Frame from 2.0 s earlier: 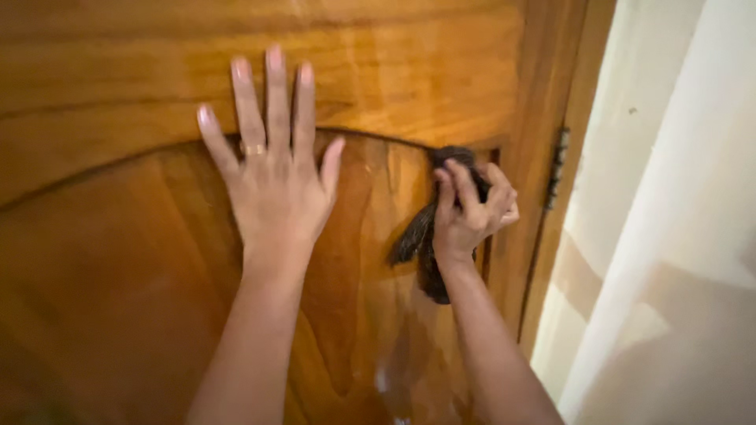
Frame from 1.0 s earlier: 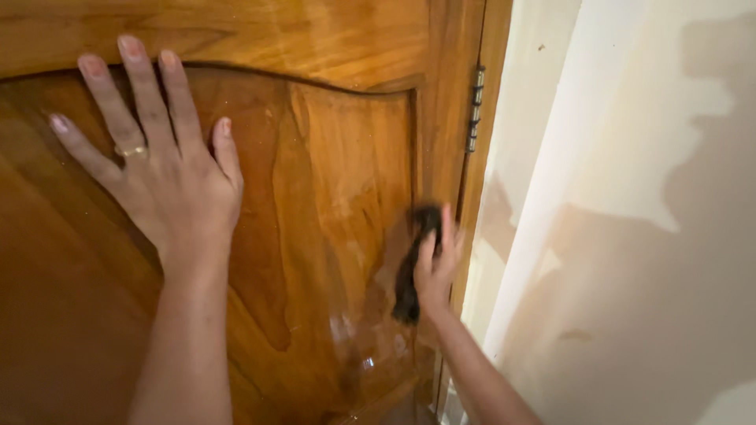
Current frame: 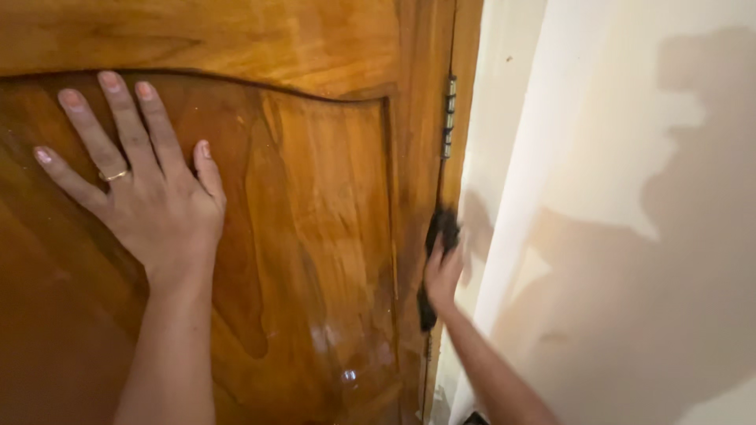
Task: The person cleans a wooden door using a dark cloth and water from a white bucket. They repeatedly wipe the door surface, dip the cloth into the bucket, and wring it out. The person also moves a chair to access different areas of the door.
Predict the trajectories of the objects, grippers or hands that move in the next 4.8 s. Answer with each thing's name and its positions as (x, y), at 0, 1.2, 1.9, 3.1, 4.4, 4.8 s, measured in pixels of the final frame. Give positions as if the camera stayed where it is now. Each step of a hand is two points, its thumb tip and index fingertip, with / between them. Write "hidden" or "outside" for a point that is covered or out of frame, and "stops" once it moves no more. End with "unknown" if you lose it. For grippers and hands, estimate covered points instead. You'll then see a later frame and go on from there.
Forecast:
dark cleaning cloth: (438, 251) (428, 343) (356, 235) outside outside outside
left hand: (203, 142)/(139, 83) (267, 162)/(212, 133) (242, 290)/(211, 250) outside outside outside
right hand: (439, 243)/(448, 227) (428, 319)/(417, 324) (318, 247)/(340, 228) outside outside outside

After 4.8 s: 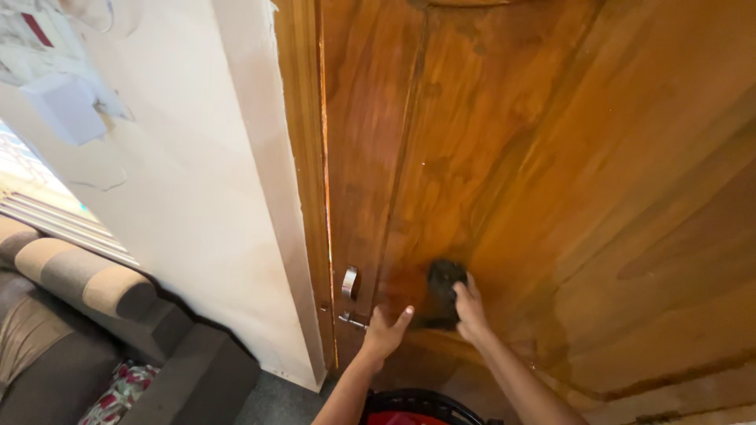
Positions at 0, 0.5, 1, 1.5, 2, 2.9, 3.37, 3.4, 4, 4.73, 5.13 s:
dark cleaning cloth: (444, 289) (374, 317) (331, 170) (343, 132) (336, 230) (336, 242) (387, 75) (398, 70) (395, 234) (408, 257) (502, 194)
left hand: (408, 308)/(388, 303) (376, 298)/(365, 288) (335, 166)/(304, 156) (342, 122)/(313, 100) (322, 222)/(304, 223) (315, 222)/(307, 229) (415, 87)/(399, 60) (426, 86)/(413, 59) (410, 248)/(413, 233) (385, 251)/(405, 243) (401, 232)/(429, 228)
right hand: (456, 283)/(455, 269) (390, 306)/(384, 292) (477, 128)/(490, 96) (485, 129)/(498, 85) (482, 135)/(495, 92) (480, 129)/(493, 92) (481, 135)/(494, 96) (481, 134)/(494, 96) (489, 128)/(492, 103) (407, 265)/(410, 241) (523, 209)/(524, 183)

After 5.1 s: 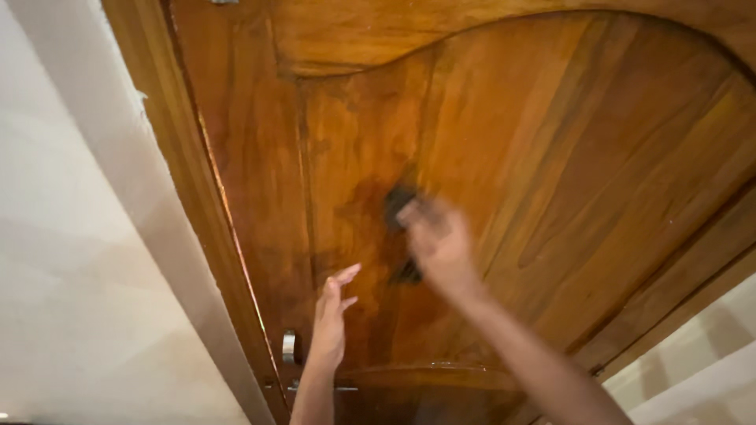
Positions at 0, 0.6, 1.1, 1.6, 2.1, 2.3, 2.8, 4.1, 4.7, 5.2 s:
dark cleaning cloth: (404, 224) (413, 155) (404, 243) (599, 255) (622, 296) (603, 325) (680, 270) (413, 404) (497, 395) (477, 340)
left hand: (326, 281)/(352, 270) (309, 287)/(327, 280) (341, 282)/(353, 281) (448, 294)/(452, 292) (496, 320)/(496, 318) (505, 320)/(505, 318) (478, 328)/(476, 324) (375, 370)/(377, 365) (408, 402)/(410, 398) (436, 308)/(431, 291)
right hand: (424, 233)/(418, 211) (396, 176)/(411, 139) (416, 267)/(394, 253) (610, 260)/(627, 240) (612, 306)/(637, 289) (608, 343)/(616, 312) (666, 283)/(707, 270) (414, 403)/(411, 378) (509, 418)/(497, 397) (497, 365)/(480, 351)

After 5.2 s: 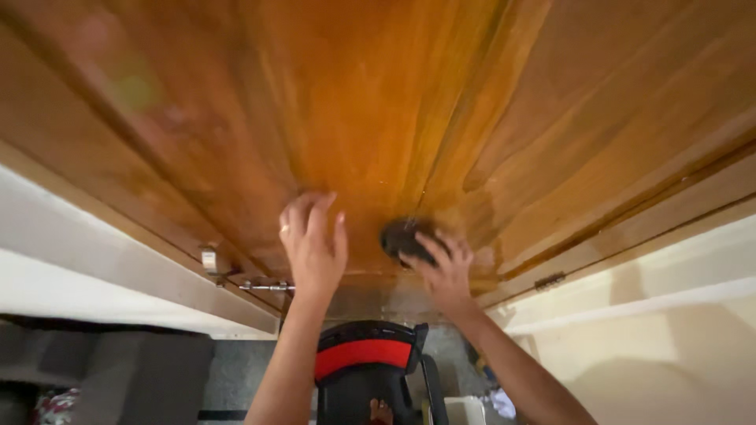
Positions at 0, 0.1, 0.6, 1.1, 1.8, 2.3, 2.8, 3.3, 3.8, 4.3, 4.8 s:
dark cleaning cloth: (410, 242) (414, 190) (359, 206) (381, 164) (380, 155) (315, 239) (100, 192) outside (118, 248) outside outside
left hand: (339, 218)/(331, 197) (349, 196)/(340, 173) (342, 269)/(341, 258) (306, 259)/(303, 250) (252, 256)/(253, 245) (264, 259)/(255, 241) (84, 184)/(65, 176) outside (146, 244)/(97, 236) outside outside
right hand: (431, 268)/(411, 255) (432, 206)/(418, 197) (380, 235)/(361, 221) (377, 180)/(385, 161) (378, 167)/(375, 147) (308, 221)/(319, 213) (194, 156)/(190, 115) (220, 101)/(205, 71) (208, 100)/(191, 68) (210, 101)/(195, 70) (207, 102)/(199, 74)

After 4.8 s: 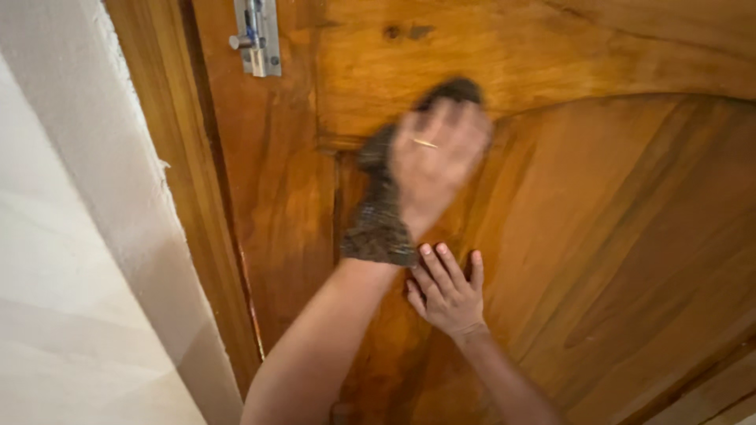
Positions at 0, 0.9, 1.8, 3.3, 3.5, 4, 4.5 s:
dark cleaning cloth: (396, 177) (493, 190) (449, 337) outside outside outside outside
left hand: (463, 141)/(479, 117) (568, 198)/(610, 160) (486, 351)/(516, 334) outside outside outside outside
right hand: (412, 280)/(417, 262) (417, 283)/(411, 258) outside outside outside outside outside

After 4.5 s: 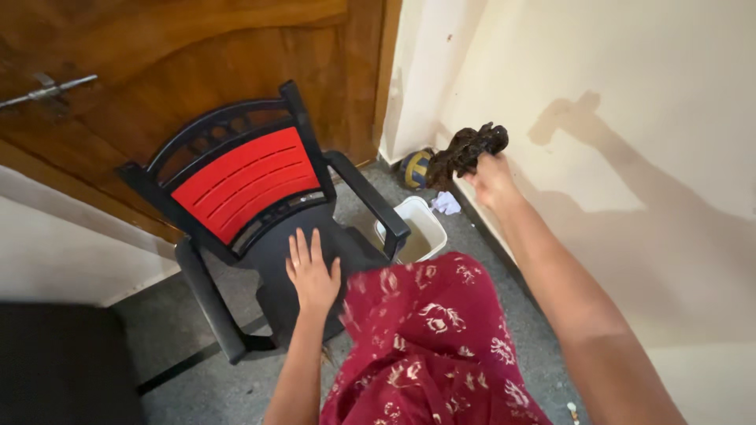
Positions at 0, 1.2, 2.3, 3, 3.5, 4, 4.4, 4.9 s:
dark cleaning cloth: (465, 152) (525, 230) (530, 242) (518, 234) (450, 229) (429, 227) (432, 246) (449, 254)
black and red plastic chair: (283, 234) (266, 256) outside (422, 332) stops
left hand: (336, 261)/(313, 232) (402, 265)/(377, 279) outside (477, 293)/(454, 272) (453, 276)/(437, 262) (440, 260)/(426, 245) (440, 262)/(427, 247) (446, 253)/(439, 258)
right hand: (476, 155)/(468, 147) (538, 231)/(528, 224) (550, 242)/(539, 230) (523, 235)/(519, 226) (467, 251)/(465, 235) (426, 246)/(423, 225) (436, 260)/(433, 254) (452, 252)/(453, 261)

